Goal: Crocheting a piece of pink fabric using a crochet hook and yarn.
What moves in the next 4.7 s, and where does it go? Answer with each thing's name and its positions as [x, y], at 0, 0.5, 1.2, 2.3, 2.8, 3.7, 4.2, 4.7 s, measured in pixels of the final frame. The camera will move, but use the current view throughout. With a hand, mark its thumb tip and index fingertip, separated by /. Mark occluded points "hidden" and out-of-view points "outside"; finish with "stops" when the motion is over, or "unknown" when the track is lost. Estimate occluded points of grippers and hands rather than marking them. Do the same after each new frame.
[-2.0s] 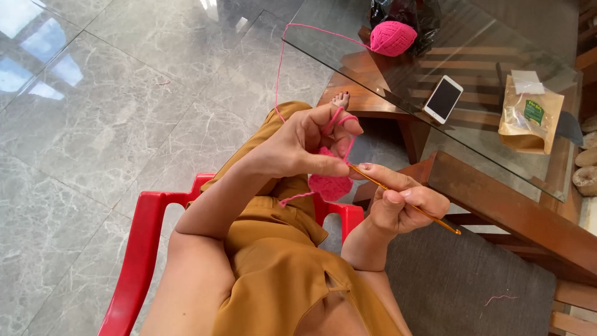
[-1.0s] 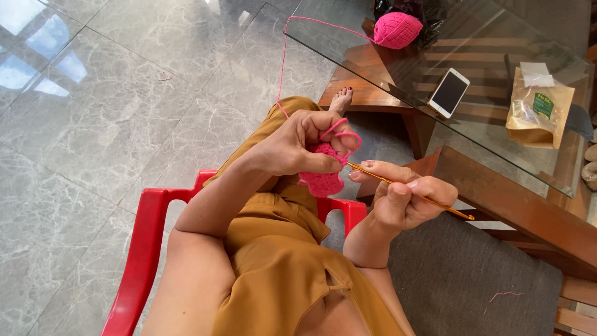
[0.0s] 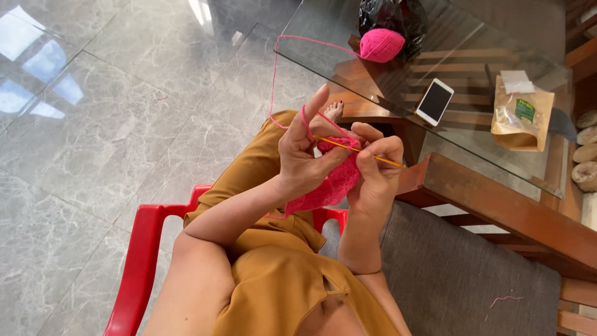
orange crochet hook: [359, 151] [373, 144] [376, 157] [388, 153] [383, 150] [368, 158] [380, 163] [380, 157]
pink crocheted fabric piece: [334, 177] [342, 166] [346, 172] [328, 169] [326, 170] [338, 166] [339, 165] [330, 164]
left hand: [353, 146]/[322, 89] [362, 162]/[338, 86] [356, 156]/[338, 98] [347, 159]/[345, 112] [343, 153]/[339, 120] [356, 162]/[335, 100] [354, 161]/[341, 109] [349, 153]/[333, 109]
right hand: [360, 153]/[369, 158] [383, 142]/[384, 147] [372, 160]/[386, 165] [392, 151]/[395, 150] [394, 151]/[394, 151] [356, 158]/[369, 166] [374, 161]/[387, 167] [380, 158]/[389, 160]

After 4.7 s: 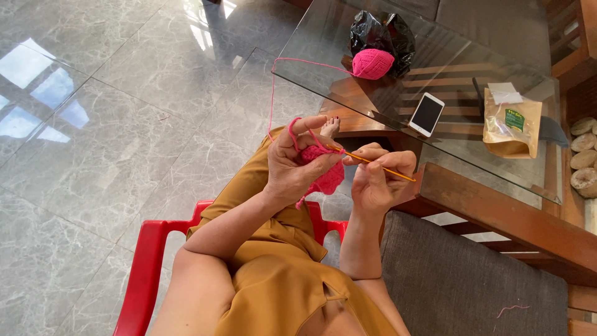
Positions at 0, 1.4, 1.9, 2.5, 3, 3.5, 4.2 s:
orange crochet hook: [371, 163] [370, 173] [361, 151] [373, 166] [375, 167] [379, 160] [380, 168]
pink crocheted fabric piece: [324, 171] [311, 163] [323, 163] [309, 150] [315, 157] [322, 166] [321, 169]
left hand: [342, 160]/[324, 119] [327, 145]/[312, 118] [335, 149]/[294, 102] [322, 139]/[294, 106] [328, 143]/[306, 110] [334, 147]/[325, 133] [329, 149]/[326, 136]
right hand: [371, 164]/[380, 166] [356, 168]/[371, 175] [362, 147]/[366, 152] [377, 166]/[380, 166] [378, 169]/[381, 170] [385, 161]/[386, 160] [384, 167]/[383, 169]

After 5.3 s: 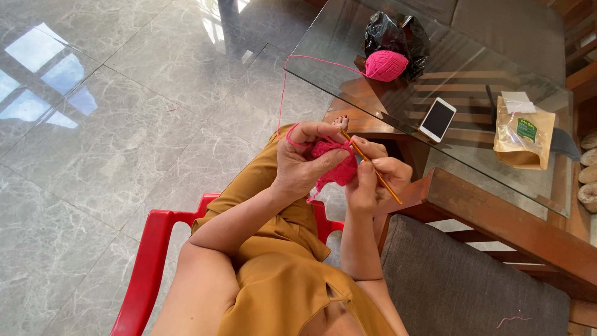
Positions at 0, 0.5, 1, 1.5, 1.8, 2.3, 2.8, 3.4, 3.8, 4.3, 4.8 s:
orange crochet hook: [371, 167] [377, 169] [377, 176] [372, 167] [373, 157] [375, 156] [383, 163] [385, 165] [358, 153] [373, 159] [372, 164]
pink crocheted fabric piece: [336, 164] [326, 164] [323, 161] [331, 160] [330, 161] [321, 170] [315, 176] [310, 182] [330, 170] [343, 182] [343, 184]
left hand: [347, 156]/[335, 128] [339, 148]/[327, 122] [341, 149]/[329, 130] [346, 154]/[331, 117] [344, 155]/[333, 117] [343, 159]/[340, 122] [335, 161]/[340, 129] [329, 165]/[340, 138] [346, 160]/[308, 98] [337, 168]/[323, 145] [303, 136]/[305, 157]
right hand: [367, 164]/[377, 166] [378, 170]/[378, 162] [375, 174]/[376, 168] [367, 163]/[366, 161] [376, 162]/[377, 155] [381, 158]/[381, 150] [384, 165]/[385, 161] [383, 166]/[381, 164] [372, 155]/[370, 149] [373, 159]/[373, 155] [364, 164]/[366, 159]

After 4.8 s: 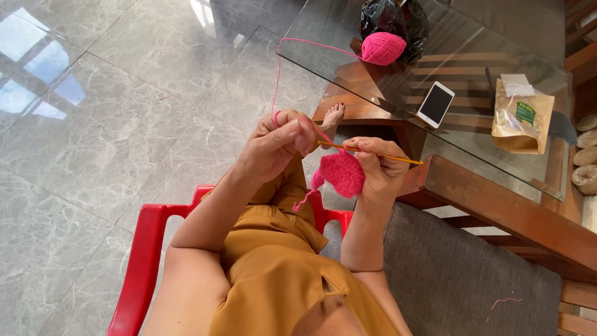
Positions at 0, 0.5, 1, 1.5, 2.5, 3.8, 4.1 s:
orange crochet hook: [369, 152] [364, 152] [364, 151] [392, 151] [384, 161] [397, 168] [395, 169]
pink crocheted fabric piece: [340, 174] [337, 171] [340, 174] [342, 170] [340, 165] [323, 158] [322, 159]
left hand: [298, 125]/[301, 147] [341, 166]/[332, 101] [342, 169]/[341, 115] [336, 155]/[333, 103] [351, 167]/[308, 85] [333, 142]/[315, 84] [334, 141]/[318, 85]
right hand: [362, 152]/[364, 147] [352, 151]/[355, 143] [356, 149]/[357, 143] [390, 147]/[384, 140] [381, 152]/[381, 146] [399, 167]/[392, 158] [395, 167]/[388, 159]

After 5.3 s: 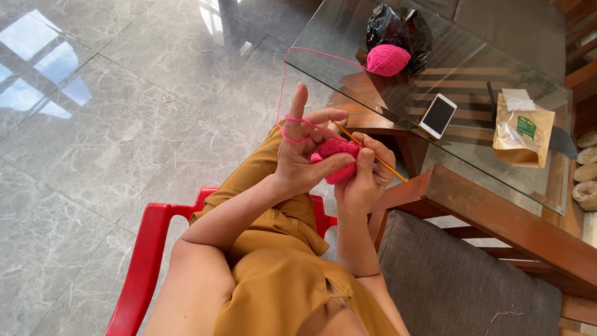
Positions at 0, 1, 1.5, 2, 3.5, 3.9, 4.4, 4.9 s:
orange crochet hook: [369, 151] [380, 161] [374, 162] [373, 163] [357, 166] [387, 170] [393, 164] [377, 162]
pink crocheted fabric piece: [338, 160] [347, 177] [347, 174] [341, 168] [340, 155] [343, 168] [339, 188] [345, 186]
left hand: [350, 159]/[298, 88] [305, 127]/[312, 143] [348, 171]/[335, 101] [345, 163]/[312, 95] [350, 145]/[326, 88] [347, 163]/[336, 96] [344, 164]/[348, 112] [357, 161]/[350, 111]
right hand: [369, 152]/[369, 144] [376, 162]/[377, 156] [369, 162]/[370, 156] [356, 155]/[357, 148] [348, 157]/[347, 152] [384, 167]/[388, 164] [397, 164]/[396, 158] [375, 163]/[380, 159]

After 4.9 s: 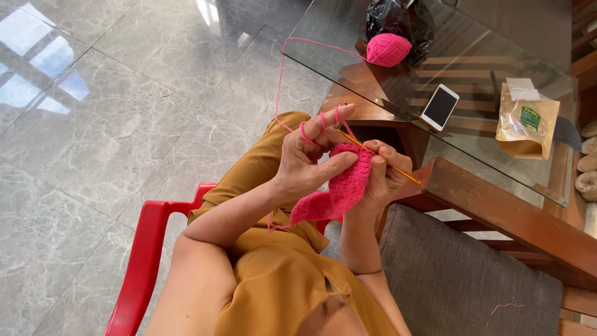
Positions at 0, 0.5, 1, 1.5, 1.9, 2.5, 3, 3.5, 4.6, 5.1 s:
orange crochet hook: [377, 157] [383, 157] [377, 168] [368, 172] [384, 178] [382, 201] [395, 198] [409, 183] [376, 162] [383, 169]
pink crocheted fabric piece: [343, 183] [346, 180] [344, 174] [342, 170] [337, 174] [323, 172] [317, 188] [331, 181] [351, 192] [352, 179]
left hand: [356, 158]/[348, 106] [364, 157]/[356, 104] [361, 158]/[358, 111] [359, 149]/[359, 109] [349, 144]/[344, 103] [331, 149]/[345, 117] [323, 173]/[352, 155] [343, 167]/[355, 142] [330, 180]/[326, 80] [362, 162]/[346, 88]
right hand: [375, 158]/[380, 154] [379, 161]/[385, 155] [371, 167]/[375, 167] [361, 160]/[365, 165] [381, 178]/[386, 172] [370, 199]/[379, 191] [386, 201]/[387, 191] [408, 188]/[410, 181] [380, 158]/[379, 158] [376, 168]/[386, 165]

